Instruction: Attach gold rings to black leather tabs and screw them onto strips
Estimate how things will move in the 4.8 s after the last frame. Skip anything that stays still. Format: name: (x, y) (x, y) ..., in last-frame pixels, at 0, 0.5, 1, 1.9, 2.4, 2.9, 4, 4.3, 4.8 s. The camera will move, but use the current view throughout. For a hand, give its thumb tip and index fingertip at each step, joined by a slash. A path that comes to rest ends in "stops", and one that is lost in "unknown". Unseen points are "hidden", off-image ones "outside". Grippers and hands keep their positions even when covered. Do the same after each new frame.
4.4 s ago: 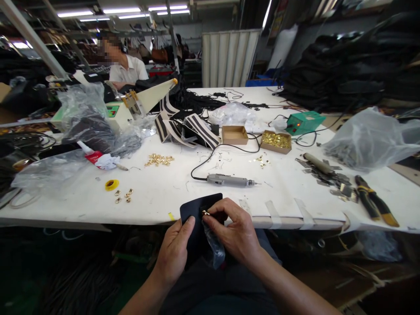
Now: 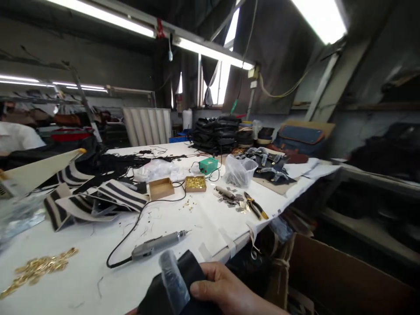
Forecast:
black leather panel with wrapped handle and gold rings: (174, 289) (263, 138) hidden hidden hidden hidden hidden hidden hidden
black panel with striped beige back and wrapped handle: (119, 195) (119, 195) (119, 195) (119, 195) (119, 195) (122, 193) (88, 286) outside outside
gold ring fitting: hidden hidden hidden outside (33, 291) (90, 270) (107, 277) outside outside
right hand: (191, 294)/(182, 295) (249, 150)/(248, 154) (138, 233)/(143, 253) outside (31, 297)/(37, 292) (85, 277)/(89, 273) (100, 283)/(106, 285) outside outside

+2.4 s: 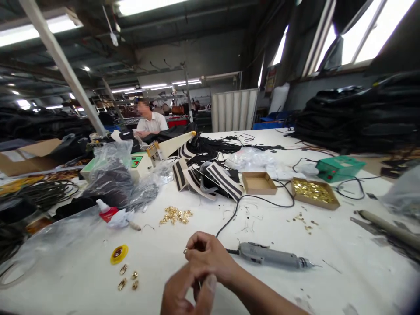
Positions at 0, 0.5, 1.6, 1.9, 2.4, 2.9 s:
black panel with striped beige back and wrapped handle: (221, 180) (224, 180) (209, 264) (201, 291) (193, 280) (203, 284)
gold ring fitting: (186, 251) (214, 254) (263, 310) outside outside outside
left hand: (205, 258)/(210, 256) (219, 175)/(224, 172) (209, 271)/(204, 277) outside outside outside
right hand: (186, 256)/(187, 253) (213, 261)/(214, 257) outside outside outside outside

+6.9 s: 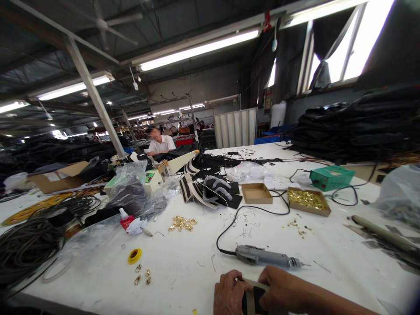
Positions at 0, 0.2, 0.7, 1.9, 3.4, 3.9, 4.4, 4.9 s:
black panel with striped beige back and wrapped handle: (253, 299) (252, 298) (251, 298) outside outside (262, 311) (264, 301) (264, 299)
left hand: outside/(248, 288) outside/(250, 291) outside/(252, 295) (255, 308)/(258, 299) (251, 311)/(252, 296) unknown
right hand: (269, 306)/(264, 296) (270, 307)/(265, 298) (268, 305)/(261, 288) (274, 286)/(270, 278) (323, 255)/(321, 257) (319, 235)/(318, 236) unknown

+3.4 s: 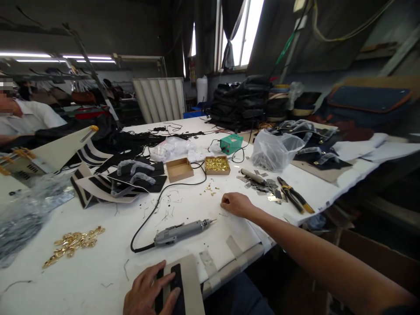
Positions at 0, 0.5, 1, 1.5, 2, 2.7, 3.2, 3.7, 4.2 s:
black panel with striped beige back and wrapped handle: (179, 290) (180, 281) (181, 271) (181, 269) (180, 270) outside outside stops
tiny metal screw: hidden hidden hidden hidden hidden (189, 248) (167, 279) (167, 277) (168, 275)
right hand: (225, 204)/(224, 205) (223, 189)/(223, 190) unknown

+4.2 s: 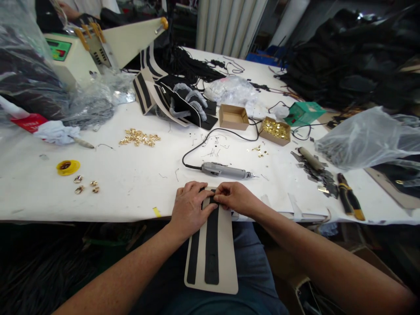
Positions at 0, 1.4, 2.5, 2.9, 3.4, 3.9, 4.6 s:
black panel with striped beige back and wrapped handle: (212, 242) (211, 242) (210, 245) (210, 246) (212, 244) (217, 241) (228, 242)
gray corded electric screwdriver: (225, 171) (258, 158) (249, 166) (248, 170) (244, 171) (252, 166) (226, 171)
left hand: (214, 205)/(214, 194) (214, 204)/(214, 195) (214, 205)/(212, 195) (215, 202)/(213, 195) (215, 205)/(214, 196) (216, 205)/(211, 186) (220, 217)/(220, 216)
right hand: (215, 198)/(217, 199) (235, 166)/(238, 174) (215, 178)/(220, 183) (212, 185)/(220, 187) (217, 180)/(223, 187) (238, 173)/(230, 184) (227, 176)/(231, 165)

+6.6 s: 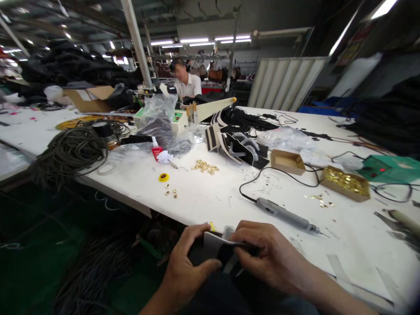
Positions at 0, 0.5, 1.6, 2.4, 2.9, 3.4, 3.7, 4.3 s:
black panel with striped beige back and wrapped handle: (222, 251) (192, 254) (223, 264) (261, 291) (257, 286) (255, 276) (264, 270) (257, 278)
gold ring fitting: (175, 195) (175, 195) (230, 246) (259, 270) (257, 273) (258, 264) (263, 263) hidden
left hand: (211, 257)/(204, 227) (189, 241)/(191, 240) (210, 263)/(224, 257) (249, 286)/(260, 281) (247, 288)/(260, 280) (246, 273)/(267, 271) (261, 271)/(275, 270) (263, 252)/(263, 250)
right hand: (239, 250)/(231, 255) (181, 198)/(181, 197) (237, 247)/(233, 250) (272, 274)/(267, 277) (268, 275)/(264, 283) (272, 268)/(266, 274) (272, 283)/(265, 271) (269, 251)/(271, 260)

